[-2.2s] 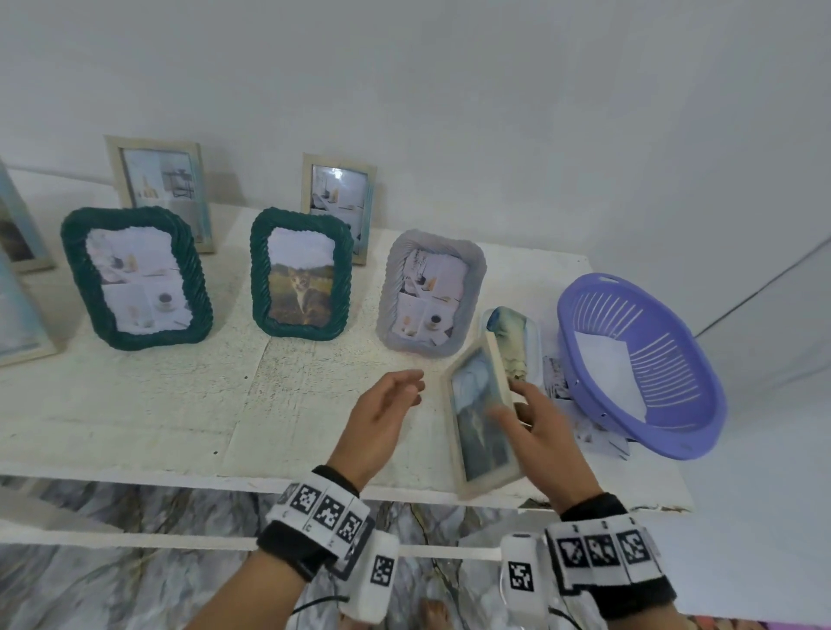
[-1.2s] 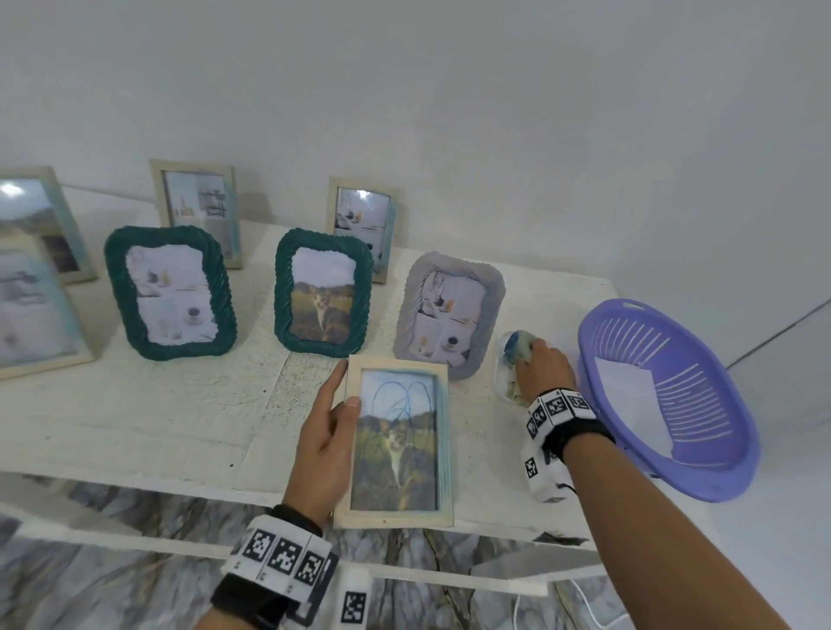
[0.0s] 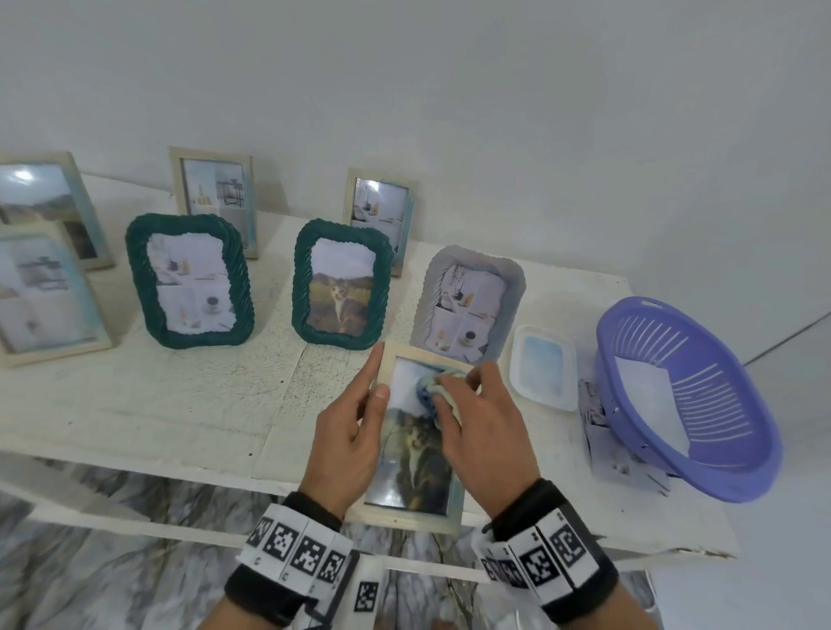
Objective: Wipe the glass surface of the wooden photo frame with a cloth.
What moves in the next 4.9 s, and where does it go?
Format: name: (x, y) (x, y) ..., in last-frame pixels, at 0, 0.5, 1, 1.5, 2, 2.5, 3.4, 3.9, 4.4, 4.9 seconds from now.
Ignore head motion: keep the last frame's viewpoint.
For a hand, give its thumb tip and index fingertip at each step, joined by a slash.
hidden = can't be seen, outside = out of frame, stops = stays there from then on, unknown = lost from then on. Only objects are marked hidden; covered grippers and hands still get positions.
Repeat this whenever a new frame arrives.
wooden frame with cat photo: (413, 439) (415, 431) (416, 424) (399, 413) (386, 399) (385, 404) (394, 390) (394, 383) (390, 379) (389, 374)
pale green and blue cloth: (435, 391) (416, 376) (400, 390) (375, 440) (399, 415) (389, 414) (416, 343) (415, 333) stops
left hand: (382, 388)/(379, 340) (384, 382)/(380, 334) (371, 369)/(368, 328) (356, 362)/(351, 323) (338, 357)/(333, 317) (336, 364)/(326, 321) (355, 360)/(336, 309) (354, 353)/(336, 300) (350, 354)/(329, 299) (348, 349)/(327, 293)
right hand: (438, 401)/(436, 390) (420, 378)/(416, 371) (404, 410)/(398, 401) (388, 482)/(369, 465) (410, 440)/(402, 429) (396, 420)/(394, 411) (416, 359)/(423, 326) (429, 351)/(422, 322) (407, 347)/(411, 312) (413, 347)/(406, 316)

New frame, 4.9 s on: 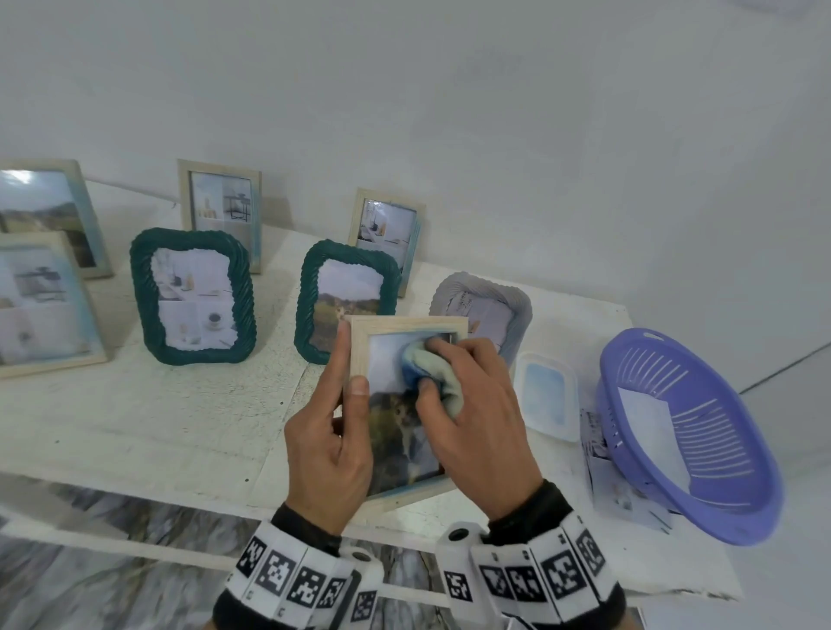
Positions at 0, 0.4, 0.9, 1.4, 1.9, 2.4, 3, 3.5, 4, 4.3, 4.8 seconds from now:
wooden frame with cat photo: (404, 410) (403, 415) (396, 404) (402, 399) (405, 404) (404, 399) (406, 404) (421, 419) (422, 416) (417, 414) (400, 415)
pale green and blue cloth: (430, 372) (426, 384) (421, 421) (431, 395) (427, 378) (425, 401) (434, 423) (428, 458) (457, 432) (542, 376) (558, 368)
left hand: (361, 382)/(344, 325) (359, 387)/(341, 329) (345, 376)/(325, 323) (352, 369)/(332, 314) (353, 371)/(332, 320) (346, 364)/(324, 315) (349, 356)/(337, 312) (369, 368)/(366, 329) (370, 368)/(361, 327) (361, 369)/(354, 330) (351, 370)/(348, 331)
right hand: (427, 381)/(419, 348) (423, 394)/(416, 358) (423, 429)/(421, 396) (439, 414)/(436, 375) (447, 401)/(440, 366) (441, 413)/(438, 393) (455, 438)/(424, 440) (451, 478)/(423, 483) (466, 455)/(447, 450) (539, 362)/(529, 336) (565, 379)/(569, 369)

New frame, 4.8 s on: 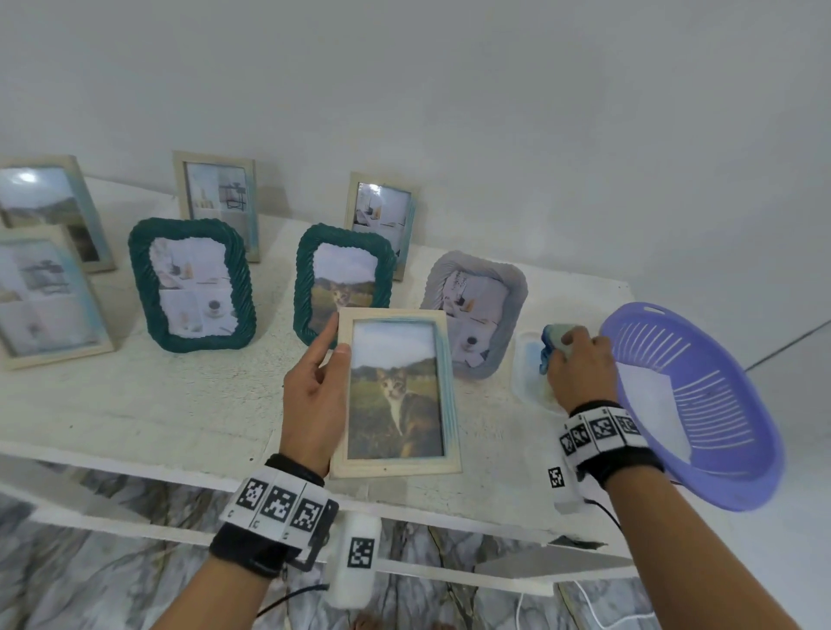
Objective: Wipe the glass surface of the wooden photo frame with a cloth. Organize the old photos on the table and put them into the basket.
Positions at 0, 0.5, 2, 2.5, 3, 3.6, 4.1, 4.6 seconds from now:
wooden frame with cat photo: (395, 391) (408, 397) (612, 387) (619, 263) (551, 165) (494, 246) stops
pale green and blue cloth: (556, 344) (557, 369) stops
left hand: (345, 349)/(341, 311) (359, 347)/(359, 312) (548, 335)/(564, 341) (568, 162)/(581, 239) (528, 96)/(535, 146) (482, 195)/(487, 228) (483, 191)/(481, 206) (527, 131)/(523, 133)
right hand: (563, 354)/(567, 345) (506, 379)/(506, 373) (676, 369)/(626, 376) (678, 242)/(631, 252) (611, 124)/(568, 146) (541, 204)/(510, 234) (548, 203)/(525, 233) (603, 180)/(579, 204)

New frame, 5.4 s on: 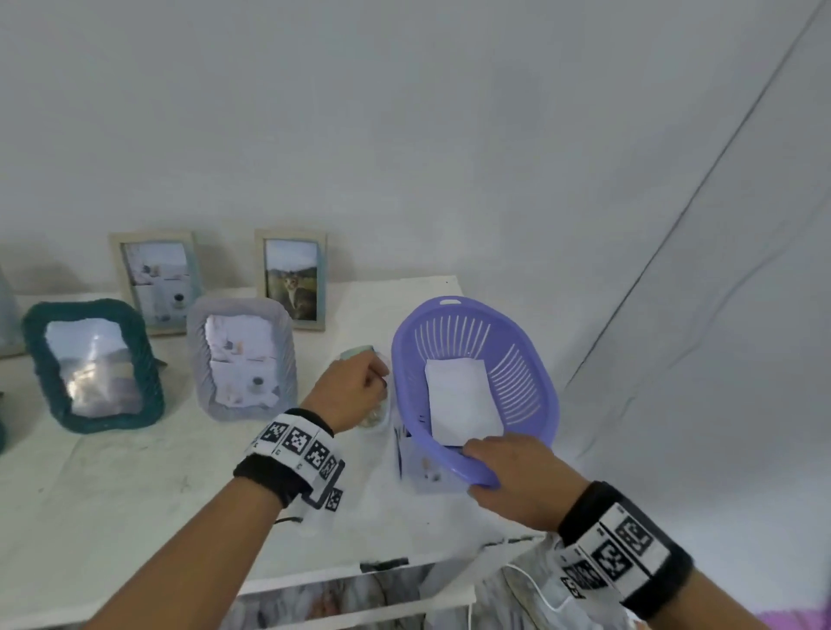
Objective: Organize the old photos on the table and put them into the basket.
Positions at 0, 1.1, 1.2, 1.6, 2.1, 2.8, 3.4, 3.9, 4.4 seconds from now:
purple plastic basket: (474, 387) (497, 364) (496, 367) (484, 388) (482, 395) stops
stack of old photos: (426, 468) (434, 496) (431, 511) (424, 545) (422, 560) (360, 506) (351, 472) (361, 459) (496, 369)
left hand: (374, 381)/(387, 380) (432, 469)/(437, 421) (430, 483)/(435, 434) (423, 528)/(424, 464) (418, 544)/(420, 483) (332, 509)/(325, 482) (324, 501)/(321, 465) (330, 494)/(333, 462) (412, 421)/(396, 398)
right hand: (468, 480)/(466, 458) (527, 426)/(512, 395) (524, 445)/(506, 412) (501, 493)/(492, 462) (453, 582)/(449, 588) (397, 535)/(392, 524) (369, 504)/(367, 480) (380, 499)/(376, 485) (511, 390)/(515, 369)

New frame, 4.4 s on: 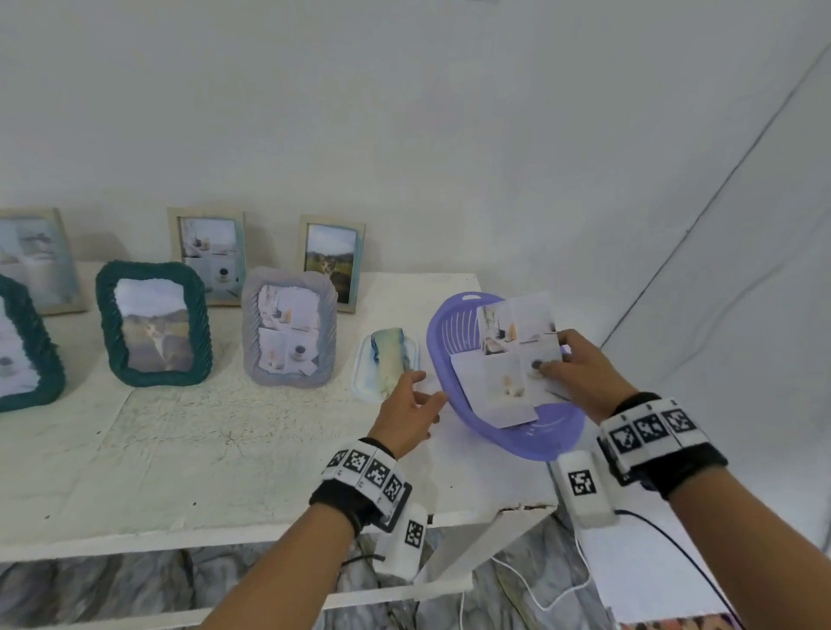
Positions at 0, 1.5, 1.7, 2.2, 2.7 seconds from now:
purple plastic basket: (505, 377) (487, 362) stops
stack of old photos: (522, 351) (475, 375) stops
left hand: (446, 389)/(429, 372) (421, 363)/(416, 342) (421, 360)/(416, 341) (363, 389)/(364, 370) (357, 421)/(370, 395)
right hand: (536, 368)/(540, 351) (529, 356)/(519, 345) (529, 357)/(518, 346) (430, 411)/(413, 395) (391, 427)/(400, 389)

